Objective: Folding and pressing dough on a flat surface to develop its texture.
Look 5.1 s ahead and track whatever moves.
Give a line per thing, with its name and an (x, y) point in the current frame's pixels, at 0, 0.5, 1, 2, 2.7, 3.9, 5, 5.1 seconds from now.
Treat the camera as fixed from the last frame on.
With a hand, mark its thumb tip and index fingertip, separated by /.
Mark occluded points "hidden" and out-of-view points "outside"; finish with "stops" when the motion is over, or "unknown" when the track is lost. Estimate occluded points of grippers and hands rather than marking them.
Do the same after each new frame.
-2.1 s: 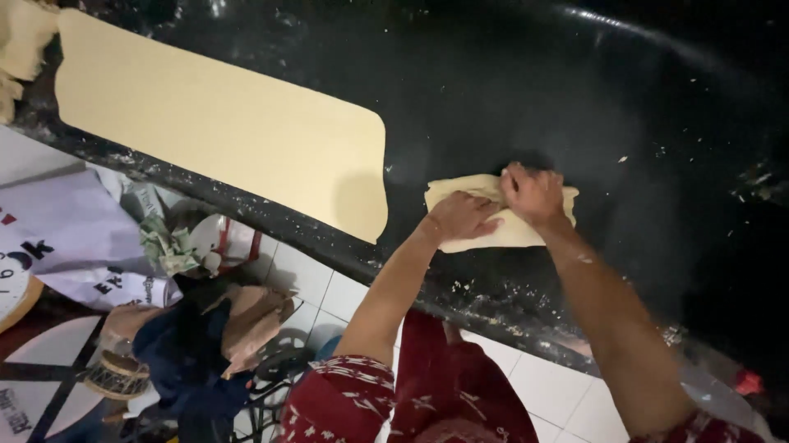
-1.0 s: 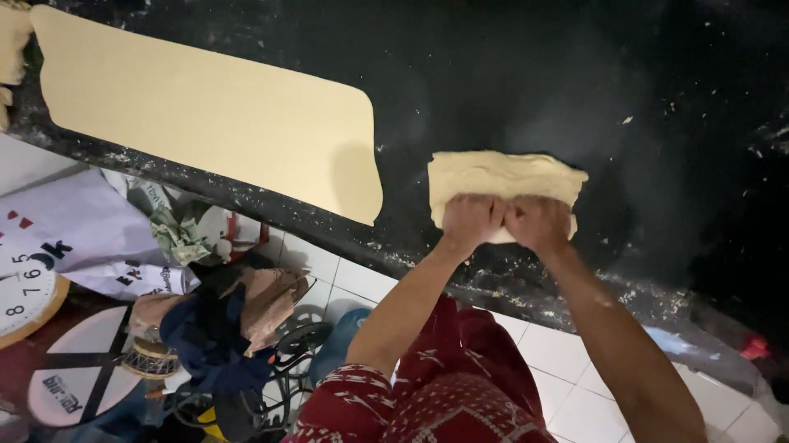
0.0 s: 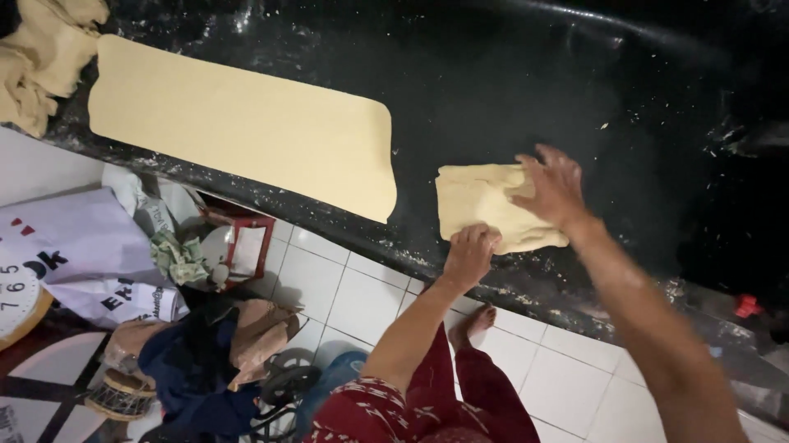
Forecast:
folded piece of pale yellow dough: (501, 208) (516, 212) (524, 208) (530, 184) (535, 184) (538, 174) (543, 160) (544, 158)
left hand: (493, 246)/(489, 243) (484, 203)/(484, 169) (490, 224)/(492, 214) (533, 135)/(516, 148) (546, 119)/(528, 133) (571, 124)/(557, 127) (515, 100)/(507, 108) (520, 97)/(509, 103)
right hand: (515, 199)/(519, 163) (530, 210)/(521, 185) (529, 235)/(527, 229) (544, 194)/(554, 176) (568, 143)/(569, 154) (576, 127)/(575, 123) (572, 111)/(569, 125) (573, 110)/(567, 122)

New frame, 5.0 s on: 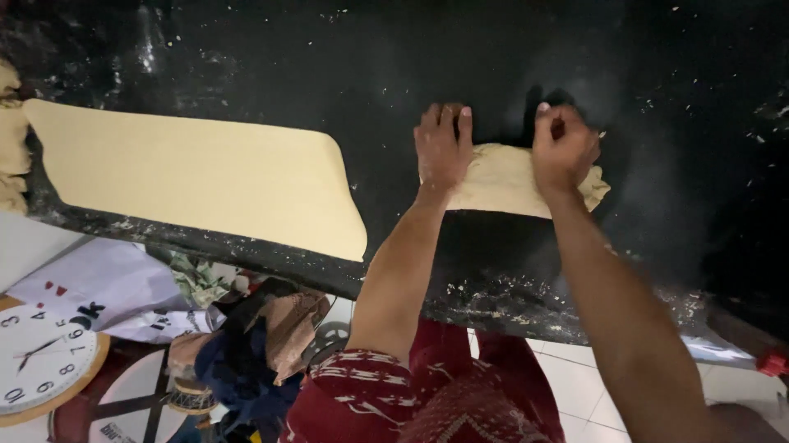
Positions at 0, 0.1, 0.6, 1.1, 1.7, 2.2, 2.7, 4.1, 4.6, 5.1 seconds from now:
folded piece of pale yellow dough: (512, 180) (512, 179) (501, 179) (498, 169) (511, 162) (509, 166) (515, 169) (509, 157) stops
left hand: (466, 112)/(461, 115) (471, 106)/(463, 109) (468, 98)/(462, 95) (473, 117)/(469, 113) (493, 84)/(481, 89) (488, 95)/(491, 95) (521, 102)/(520, 102) (486, 108)/(477, 110) (485, 95)/(483, 91) (499, 137)/(495, 115)
right hand: (544, 109)/(544, 125) (545, 109)/(540, 123) (469, 113)/(479, 114) (472, 86)/(484, 95) (546, 124)/(539, 123) (525, 113)/(526, 118) (544, 88)/(538, 103) (554, 90)/(555, 104) (558, 97)/(558, 101) (518, 155)/(537, 115)

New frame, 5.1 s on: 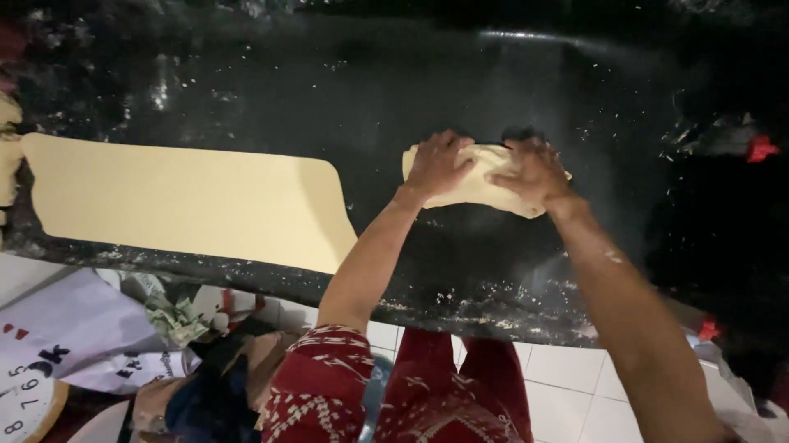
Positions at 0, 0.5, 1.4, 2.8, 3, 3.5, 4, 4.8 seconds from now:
folded piece of pale yellow dough: (486, 177) (476, 232) (475, 243) (472, 231) (471, 230) (474, 231) (477, 227) (467, 217)
left hand: (474, 163)/(469, 147) (452, 244)/(453, 226) (461, 216)/(457, 200) (487, 158)/(476, 156) (486, 152)/(475, 152) (431, 153)/(426, 148) (440, 137)/(430, 138) (456, 149)/(456, 141)
right hand: (490, 177)/(502, 146) (488, 241)/(491, 228) (497, 224)/(508, 209) (502, 164)/(505, 172) (500, 156)/(505, 167) (504, 147)/(509, 159) (521, 152)/(514, 151) (475, 129)/(473, 147)

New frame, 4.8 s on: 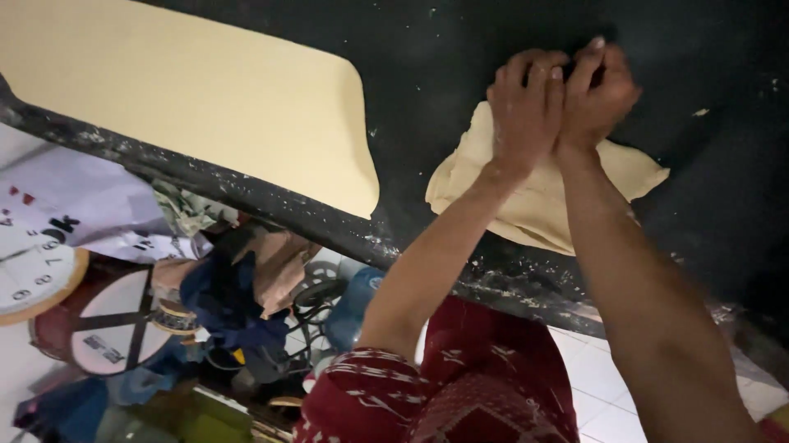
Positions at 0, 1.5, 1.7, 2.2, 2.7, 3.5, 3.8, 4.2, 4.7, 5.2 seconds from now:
left hand: (556, 76)/(559, 61) (625, 79)/(612, 64) (628, 73)/(613, 54) (637, 59)/(617, 46) (534, 87)/(530, 74) (521, 99)/(509, 75) (519, 103)/(510, 81) (513, 101)/(506, 86) (480, 143)/(466, 121) (458, 145)/(441, 129)
right hand: (601, 47)/(583, 74) (652, 94)/(637, 108) (645, 107)/(633, 116) (608, 142)/(613, 137) (633, 133)/(625, 137) (657, 157)/(652, 153) (659, 190)/(663, 186) (650, 186)/(669, 175) (651, 179)/(667, 172) (656, 184)/(662, 178)

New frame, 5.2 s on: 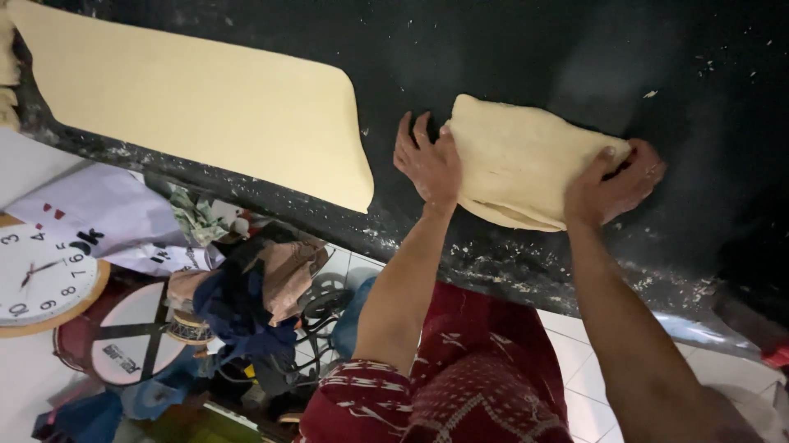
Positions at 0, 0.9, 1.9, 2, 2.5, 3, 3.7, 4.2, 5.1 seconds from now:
left hand: (440, 128)/(425, 116) (450, 129)/(446, 116) (462, 134)/(450, 115) (464, 133)/(451, 114) (462, 133)/(448, 115) (457, 131)/(449, 111) (485, 63)/(481, 58) (488, 57)/(480, 58) (526, 80)/(524, 77)
right hand: (619, 148)/(627, 145) (496, 141)/(502, 129) (501, 140)/(500, 132) (505, 139)/(504, 131) (536, 92)/(538, 96) (537, 88)/(542, 95) (541, 89)/(543, 100) (585, 107)/(586, 110) (594, 96)/(596, 101)

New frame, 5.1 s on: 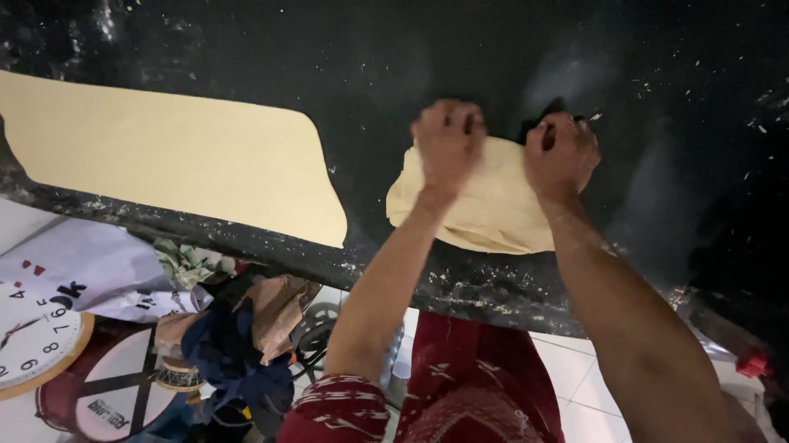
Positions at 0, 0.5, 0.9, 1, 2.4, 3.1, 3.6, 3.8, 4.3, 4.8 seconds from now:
left hand: (476, 118)/(473, 115) (523, 113)/(511, 111) (514, 116)/(507, 107) (516, 112)/(506, 105) (454, 94)/(450, 93) (441, 111)/(447, 106) (461, 103)/(452, 109) (458, 99)/(452, 104) (459, 106)/(458, 112) (496, 132)/(483, 135)
right hand: (544, 126)/(547, 130) (548, 126)/(548, 128) (520, 125)/(524, 117) (519, 119)/(521, 109) (465, 131)/(463, 122) (472, 112)/(471, 114) (480, 123)/(477, 112) (519, 149)/(512, 141) (521, 131)/(518, 133) (522, 123)/(522, 136)

